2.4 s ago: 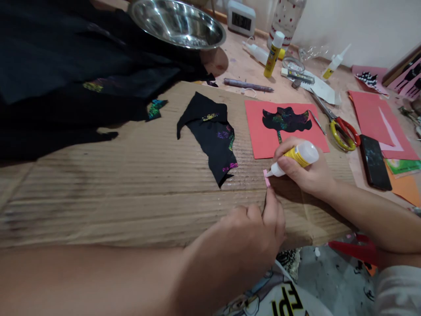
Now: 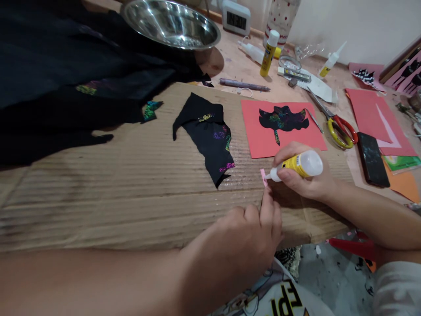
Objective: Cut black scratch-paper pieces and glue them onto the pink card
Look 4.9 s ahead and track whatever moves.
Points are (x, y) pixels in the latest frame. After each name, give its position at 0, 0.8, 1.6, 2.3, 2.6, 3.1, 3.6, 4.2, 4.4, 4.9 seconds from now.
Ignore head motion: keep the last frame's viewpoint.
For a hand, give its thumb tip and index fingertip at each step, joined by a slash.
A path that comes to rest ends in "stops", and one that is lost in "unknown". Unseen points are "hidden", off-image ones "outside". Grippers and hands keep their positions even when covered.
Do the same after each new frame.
white glue bottle with yellow label: (298, 166) (292, 155) (294, 167) (294, 169) (293, 167) (293, 173) (307, 163) (293, 169) (293, 169) (315, 157)
left hand: (272, 228)/(274, 200) (273, 229)/(274, 199) (257, 163)/(251, 162) (261, 167)/(254, 166) stops
right hand: (270, 176)/(269, 170) (268, 155)/(274, 162) (265, 173)/(274, 172) (264, 176)/(274, 176) (264, 175)/(273, 173) (263, 186)/(271, 181) (277, 169)/(280, 173) (265, 177)/(272, 176) (264, 179)/(272, 178) (297, 152)/(285, 164)

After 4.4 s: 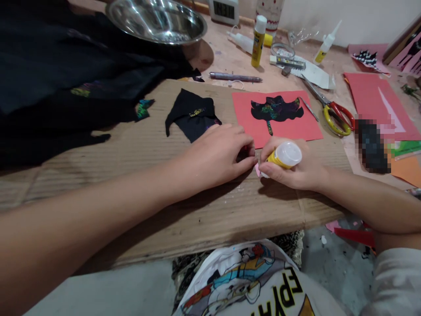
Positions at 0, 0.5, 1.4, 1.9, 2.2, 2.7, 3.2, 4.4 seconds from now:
white glue bottle with yellow label: (282, 157) (299, 143) (278, 145) (279, 145) (279, 151) (281, 151) (280, 152) (282, 156)
right hand: (252, 168)/(263, 167) (276, 137)/(274, 153) (256, 142)/(262, 157) (254, 142)/(262, 156) (251, 150)/(263, 159) (253, 158)/(264, 158) (251, 159)/(262, 158) (252, 166)/(264, 165)

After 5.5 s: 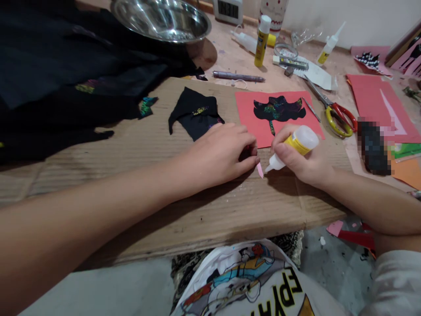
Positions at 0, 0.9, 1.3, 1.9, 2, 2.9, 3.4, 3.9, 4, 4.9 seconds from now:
white glue bottle with yellow label: (294, 147) (285, 166) (288, 150) (284, 150) (284, 149) (283, 149) (283, 148) (286, 141) (287, 140) (281, 141)
left hand: (257, 158)/(251, 158) (257, 158)/(250, 158) (256, 158)/(250, 157) (246, 185)/(245, 193) (253, 211)/(252, 216) (250, 212)/(258, 201) (252, 211)/(258, 200) stops
right hand: (271, 145)/(274, 154) (254, 180)/(264, 175) (261, 153)/(269, 157) (255, 153)/(267, 160) (256, 151)/(268, 159) (250, 150)/(268, 159) (252, 150)/(267, 158) (265, 136)/(272, 147) (267, 136)/(272, 146) (260, 132)/(269, 148)

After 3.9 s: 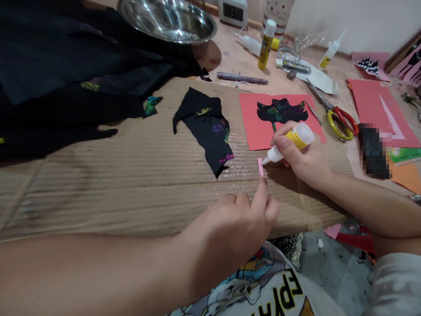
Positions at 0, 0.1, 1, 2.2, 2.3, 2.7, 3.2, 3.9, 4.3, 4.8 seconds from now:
white glue bottle with yellow label: (291, 143) (292, 143) (286, 144) (288, 147) (301, 138) (288, 144) (283, 144) (283, 144) (283, 146) (286, 151)
right hand: (271, 138)/(276, 149) (274, 138)/(276, 148) (267, 134)/(273, 150) (268, 148)/(271, 150) (286, 131)/(282, 139) (269, 138)/(273, 151) (265, 136)/(271, 149) (263, 139)/(270, 151) (262, 140)/(269, 152) (262, 151)/(269, 158)

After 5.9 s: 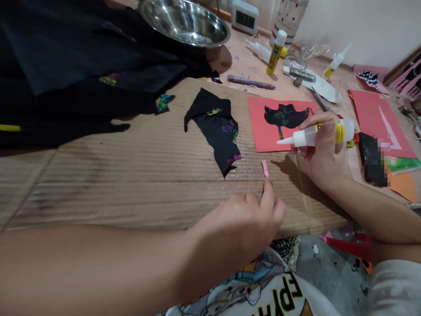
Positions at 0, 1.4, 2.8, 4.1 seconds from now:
white glue bottle with yellow label: (321, 134) (305, 152) (293, 153) (255, 58)
left hand: (263, 212)/(266, 203) (263, 213)/(266, 203) (262, 211)/(264, 204) (272, 212)/(270, 200)
right hand: (323, 124)/(301, 133) (290, 147)/(285, 153) (273, 152)/(276, 159) (244, 65)/(251, 48)

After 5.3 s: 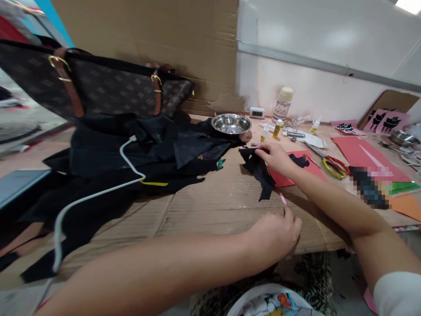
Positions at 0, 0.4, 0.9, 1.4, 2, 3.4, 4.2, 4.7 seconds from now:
black scrap with colorful glitter patches: (259, 170) (324, 195) (303, 209) (299, 209) (305, 208) (265, 177) (264, 179) (266, 133)
left hand: (292, 229)/(289, 225) (286, 229)/(292, 220) (283, 226)/(287, 223) (284, 229)/(285, 224) (288, 231)/(286, 224) stops
right hand: (255, 151)/(252, 155) (324, 166)/(313, 169) (319, 199)/(314, 186) (324, 248)/(305, 233) (331, 218)/(322, 217) (284, 165)/(279, 169) (282, 182)/(273, 182) (272, 123)/(269, 125)

